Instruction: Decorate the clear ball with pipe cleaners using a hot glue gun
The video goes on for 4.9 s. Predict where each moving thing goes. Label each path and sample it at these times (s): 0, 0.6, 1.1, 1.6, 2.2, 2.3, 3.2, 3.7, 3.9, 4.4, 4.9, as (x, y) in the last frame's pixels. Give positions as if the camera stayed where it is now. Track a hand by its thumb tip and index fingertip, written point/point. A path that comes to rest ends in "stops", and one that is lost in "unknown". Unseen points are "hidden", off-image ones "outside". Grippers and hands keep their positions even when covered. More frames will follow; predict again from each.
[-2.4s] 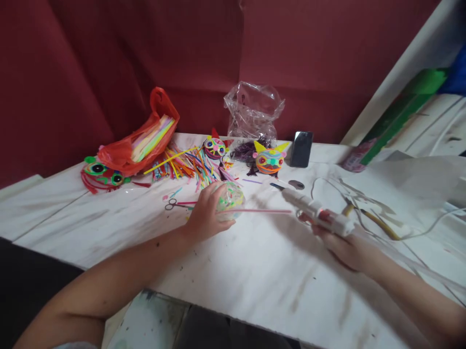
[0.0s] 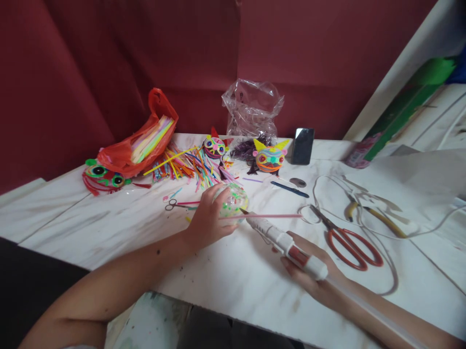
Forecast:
white hot glue gun: (287, 244) (290, 245) (294, 241) (299, 237) (297, 241) (291, 246) (283, 251) (282, 253) (285, 250) (289, 247) (300, 242)
pink pipe cleaner: (265, 216) (265, 222) (265, 227) (266, 232) (264, 229) (265, 230) (267, 218) (268, 221) (267, 217) (266, 215) (268, 226)

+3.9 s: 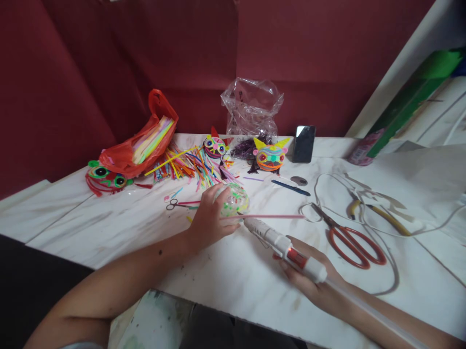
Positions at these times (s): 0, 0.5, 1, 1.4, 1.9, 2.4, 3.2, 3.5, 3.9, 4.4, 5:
clear ball with colored speckles: (234, 202) (233, 202) (235, 203) (229, 202) (232, 204) (231, 203) (235, 209) (236, 209) (237, 210) (237, 212) (238, 217)
white hot glue gun: (284, 248) (288, 245) (299, 240) (320, 200) (318, 201) stops
pink pipe cleaner: (267, 216) (266, 214) (268, 225) (248, 202) (265, 216) (246, 220) (243, 222) (244, 222) (244, 223) (244, 223) (248, 223)
left hand: (237, 222)/(232, 191) (236, 222)/(232, 191) (235, 224)/(231, 191) (232, 219)/(226, 186) (233, 224)/(231, 192) (230, 221)/(234, 194) (232, 225)/(240, 199) (233, 227)/(240, 199) (234, 229)/(240, 200) (235, 231)/(241, 201) (237, 242)/(241, 203)
right hand: (281, 259)/(281, 265) (280, 258)/(281, 261) (292, 243)/(291, 247) (327, 212)/(329, 212) (298, 221)/(291, 214) (264, 218)/(259, 207) (252, 223)/(252, 229) (252, 219)/(251, 224) (252, 218)/(255, 224) (255, 216)/(257, 223) (252, 220)/(257, 214)

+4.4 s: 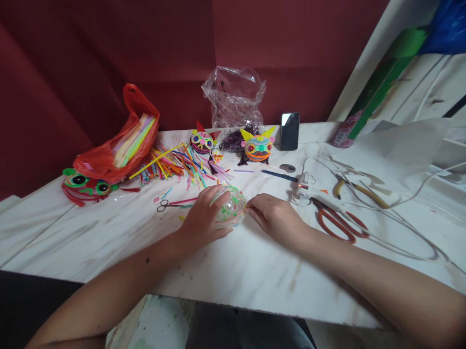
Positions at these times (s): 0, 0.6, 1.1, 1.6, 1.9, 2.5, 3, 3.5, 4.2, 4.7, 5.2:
pink pipe cleaner: (237, 216) (241, 216) (237, 225) (234, 220) (237, 220) (242, 219) (240, 218) (242, 214) (245, 219) (249, 218) (249, 219)
left hand: (229, 225)/(232, 195) (232, 236)/(232, 197) (231, 245)/(227, 195) (234, 243)/(225, 188) (233, 227)/(228, 191) (235, 239)/(230, 194) (232, 226)/(230, 193) (227, 223)/(224, 189) (231, 228)/(227, 193) (233, 228)/(229, 193) (235, 228)/(230, 193)
right hand: (246, 209)/(249, 215) (244, 213)/(249, 206) (240, 215)/(233, 200) (242, 213)/(238, 198) (239, 217)/(241, 197) (233, 221)/(238, 195) (231, 225)/(235, 193) (243, 207)/(238, 188) (241, 209)/(241, 191) stops

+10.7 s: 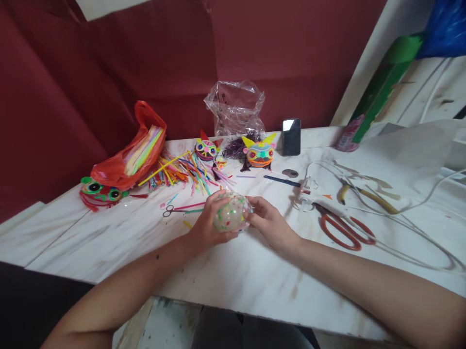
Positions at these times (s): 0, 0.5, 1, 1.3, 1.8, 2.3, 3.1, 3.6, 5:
pink pipe cleaner: (242, 228) (242, 224) (242, 224) (243, 225) (246, 227) (246, 230) (246, 226) (246, 222) (234, 236)

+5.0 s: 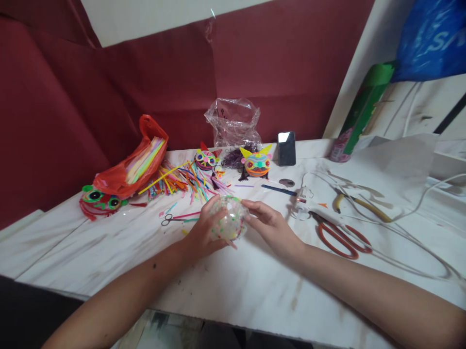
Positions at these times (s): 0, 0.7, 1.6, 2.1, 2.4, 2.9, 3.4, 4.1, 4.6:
left hand: (232, 246)/(227, 212) (235, 246)/(230, 208) (236, 250)/(231, 206) (238, 246)/(232, 206) (238, 244)/(232, 205) (240, 242)/(233, 205) (238, 238)/(231, 203) stops
right hand: (244, 216)/(240, 207) (242, 219)/(240, 206) (238, 224)/(242, 207) (239, 223)/(241, 208) (239, 222)/(241, 208) (240, 223)/(241, 208) (238, 227)/(238, 207) stops

